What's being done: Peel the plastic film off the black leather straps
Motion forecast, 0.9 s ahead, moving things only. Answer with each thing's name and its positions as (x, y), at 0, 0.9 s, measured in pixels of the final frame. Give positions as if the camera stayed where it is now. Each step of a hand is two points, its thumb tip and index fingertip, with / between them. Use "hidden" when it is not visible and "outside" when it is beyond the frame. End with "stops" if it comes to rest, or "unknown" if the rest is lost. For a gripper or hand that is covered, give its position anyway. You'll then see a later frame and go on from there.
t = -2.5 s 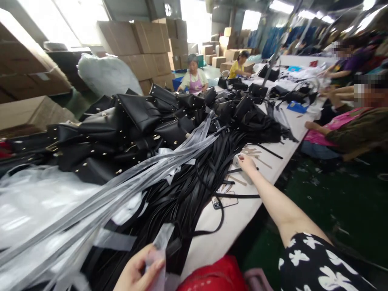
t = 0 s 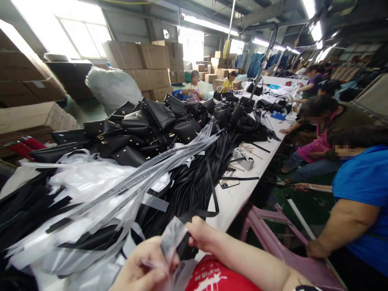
translucent plastic film sleeve: (170, 247) (162, 262)
left hand: (156, 265)/(157, 274) (175, 232)/(174, 241)
right hand: (176, 222)/(175, 228) (212, 193)/(207, 184)

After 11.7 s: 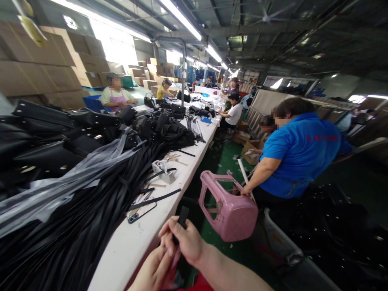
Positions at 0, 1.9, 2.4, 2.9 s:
black leather strap: (181, 224) outside outside outside
translucent plastic film sleeve: (172, 265) outside outside outside
right hand: (173, 219)/(162, 237) (214, 247)/(211, 247) (136, 143)/(139, 140) (124, 195)/(121, 194)

